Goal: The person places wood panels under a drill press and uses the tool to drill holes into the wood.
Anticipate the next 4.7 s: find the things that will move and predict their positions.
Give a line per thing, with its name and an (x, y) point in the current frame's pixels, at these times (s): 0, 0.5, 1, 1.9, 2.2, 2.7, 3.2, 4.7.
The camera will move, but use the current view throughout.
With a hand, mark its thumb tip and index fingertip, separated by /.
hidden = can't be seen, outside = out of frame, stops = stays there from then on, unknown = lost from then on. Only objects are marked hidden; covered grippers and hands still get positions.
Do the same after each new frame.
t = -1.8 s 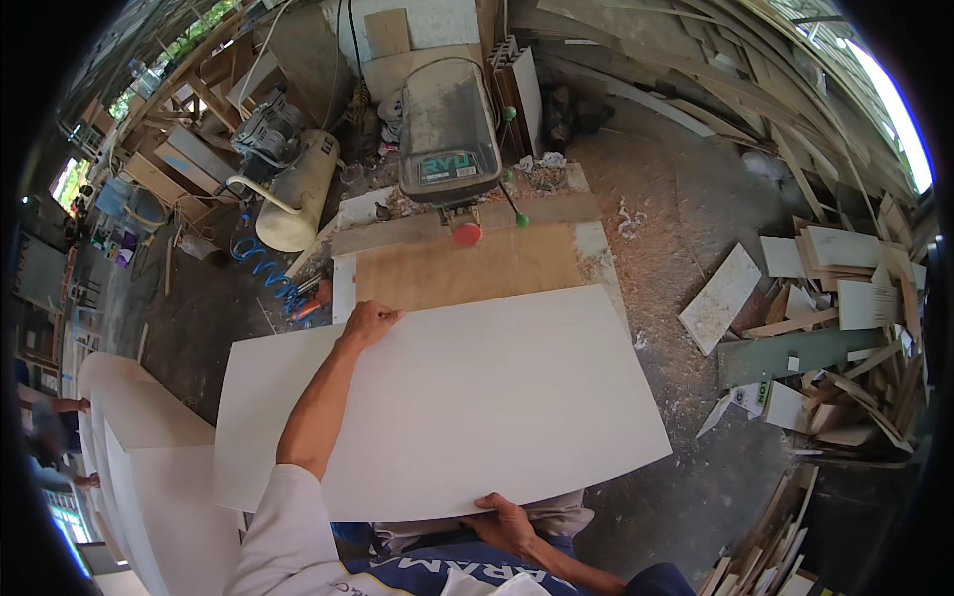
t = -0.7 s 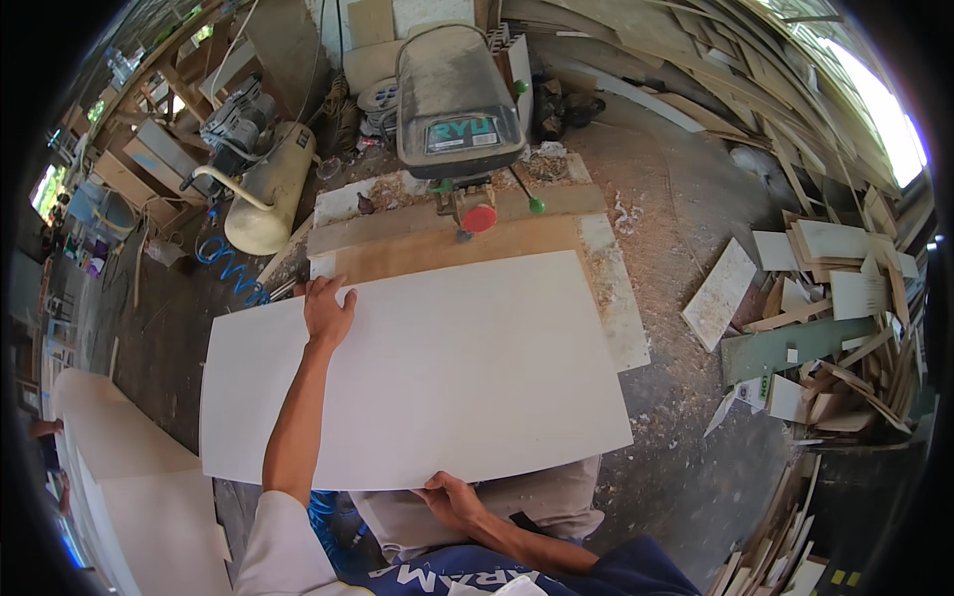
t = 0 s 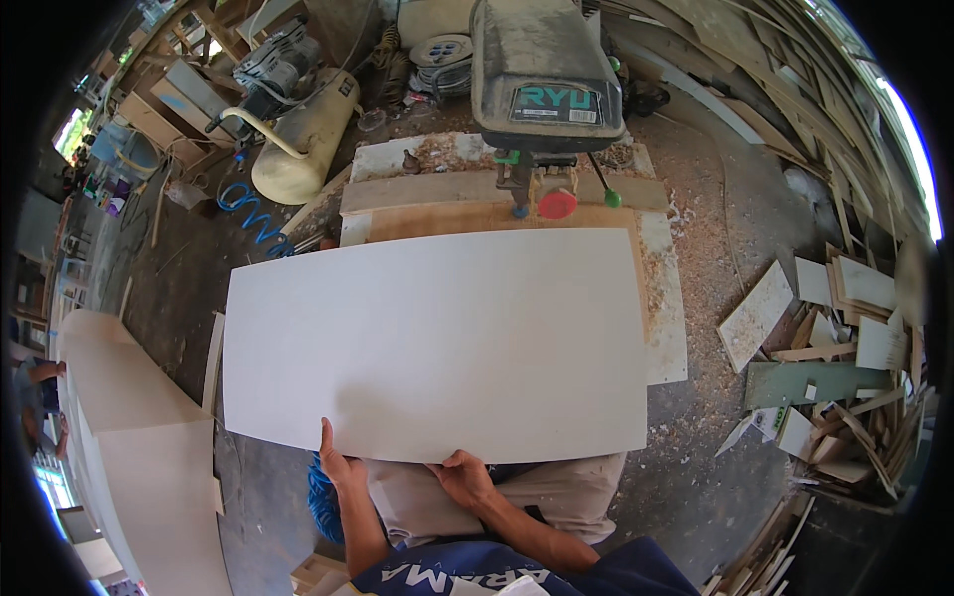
white wood panel: (438, 344) (427, 342) (434, 334) (424, 330) (428, 314) (426, 309) (416, 309) (413, 290)
drill press feed handle with green knobs: (598, 162) (598, 162) (603, 140) (600, 155) (597, 161) (591, 160) (590, 158) (549, 142)
left hand: (323, 419)/(336, 409) (313, 411)/(323, 404) (309, 410)/(322, 404) (307, 413)/(319, 396) (310, 400)/(323, 388) (298, 392)/(311, 383) (292, 395)/(305, 386) (291, 367)/(298, 361)
right hand: (446, 460)/(436, 440) (476, 503)/(463, 501) (617, 66)/(600, 69) (580, 172)/(569, 176) (579, 171)/(577, 173) (573, 170)/(580, 172) (571, 172)/(578, 175) (559, 165)/(554, 166)

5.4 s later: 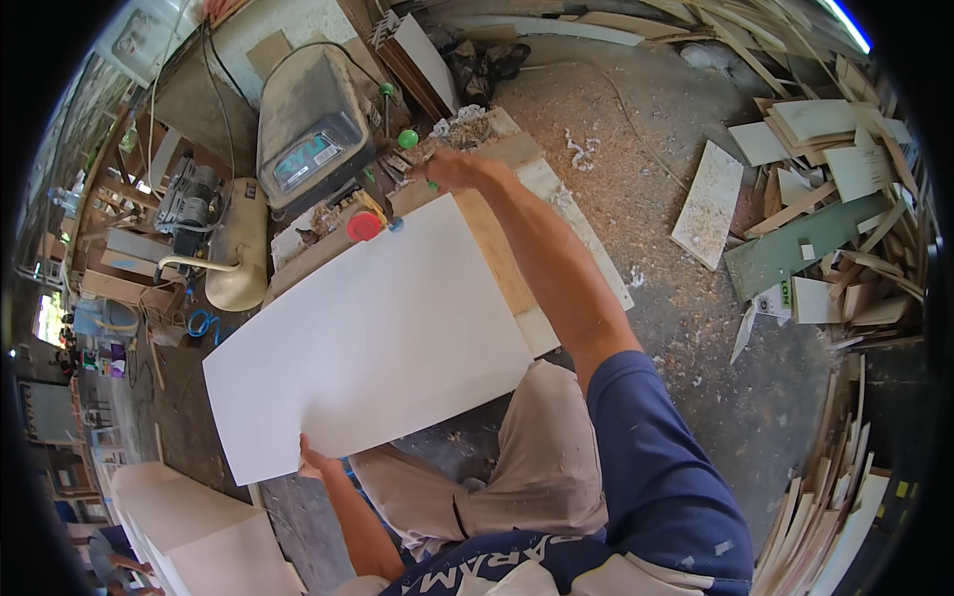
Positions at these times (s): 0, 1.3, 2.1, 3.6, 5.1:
drill press feed handle with green knobs: (400, 161) (382, 158) (375, 160) (379, 157) (418, 138)
left hand: (296, 431)/(304, 438) (463, 319)/(377, 303) unknown
right hand: (412, 176)/(418, 177) (394, 173)/(407, 175) (399, 174)/(399, 177) (401, 90)/(369, 118) (403, 77)/(392, 90)

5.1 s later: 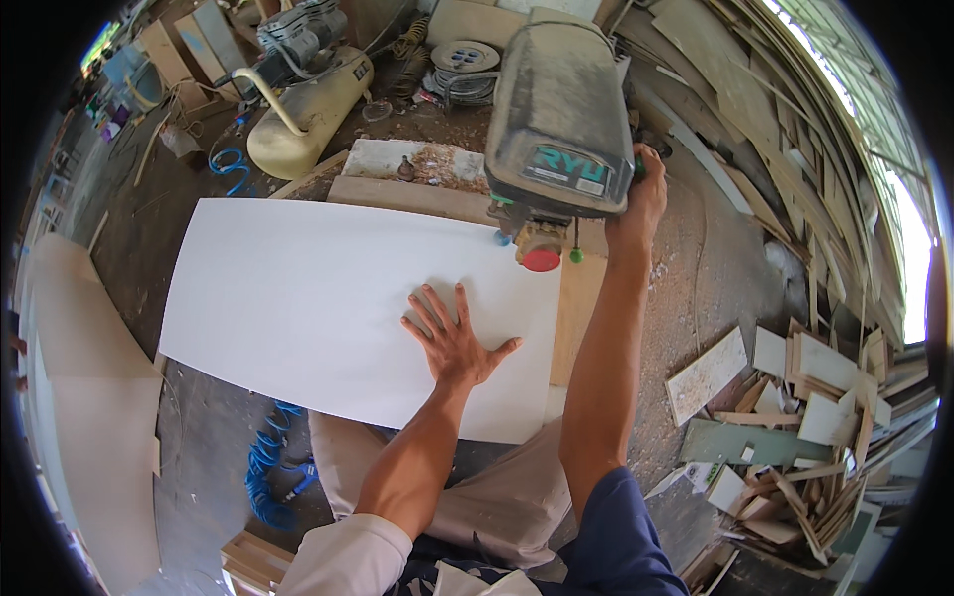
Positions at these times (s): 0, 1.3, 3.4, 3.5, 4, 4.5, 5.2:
drill press feed handle with green knobs: (614, 206) (635, 185) hidden hidden hidden hidden hidden
right hand: (650, 152)/(632, 151) (658, 160)/(642, 158) (659, 166)/(644, 160) stops

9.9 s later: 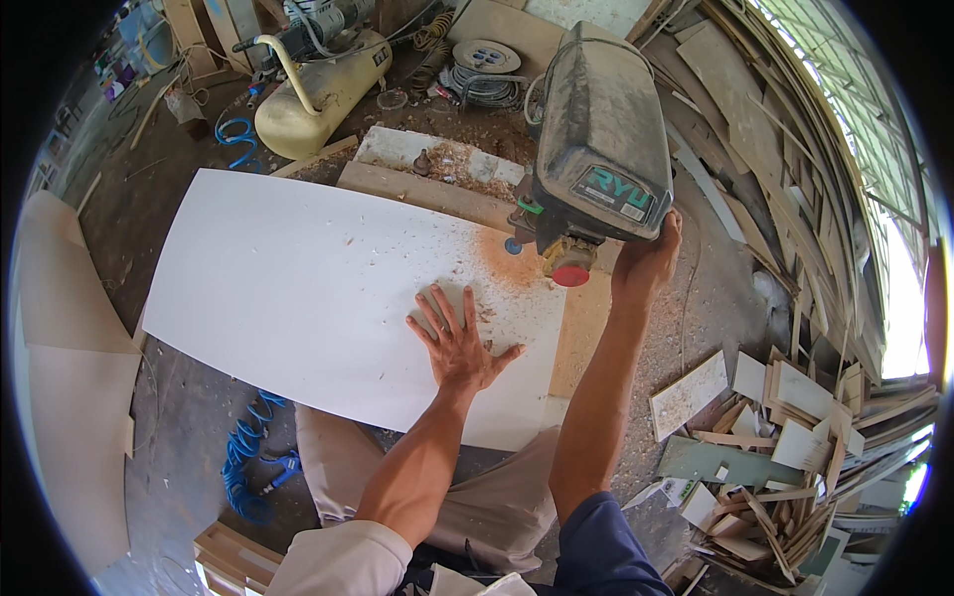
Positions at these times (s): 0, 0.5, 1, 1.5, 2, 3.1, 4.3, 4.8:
right hand: (677, 218)/(662, 211) (673, 221)/(661, 214) (672, 225)/(660, 218) (670, 232)/(657, 224) (667, 238)/(657, 227) (659, 248)/(653, 240) (654, 255)/(643, 246) (653, 257)/(641, 247)

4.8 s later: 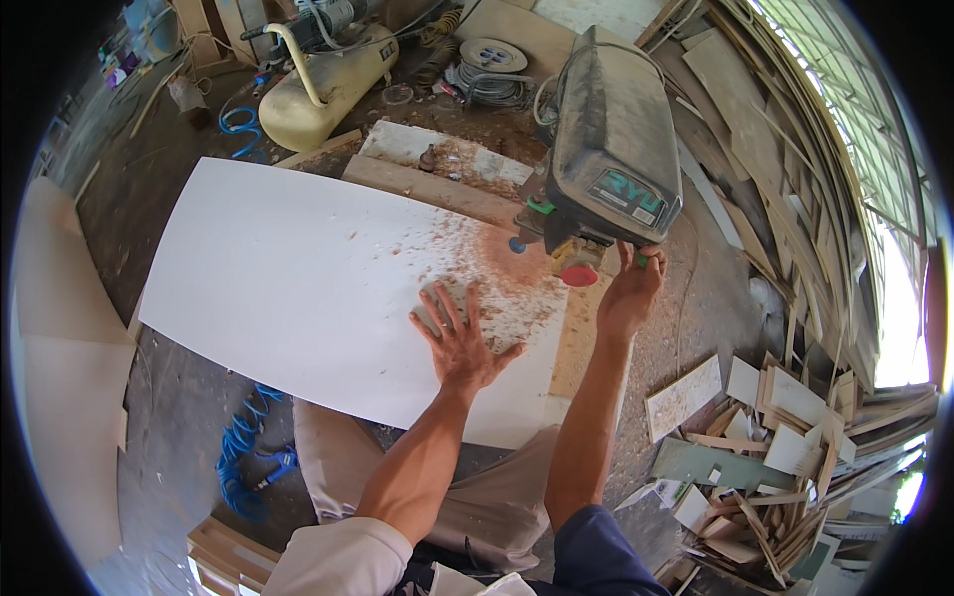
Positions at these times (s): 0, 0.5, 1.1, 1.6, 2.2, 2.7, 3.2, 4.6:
drill press feed handle with green knobs: (639, 258) (642, 263) (646, 267) (641, 282) (641, 277) (636, 277) (631, 278) (673, 252)
right hand: (656, 262)/(645, 251) (660, 265)/(649, 255) (660, 269)/(648, 257) (663, 279)/(652, 261) (658, 278)/(645, 263) (654, 281)/(640, 265) (648, 280)/(634, 267) (685, 226)/(667, 224)

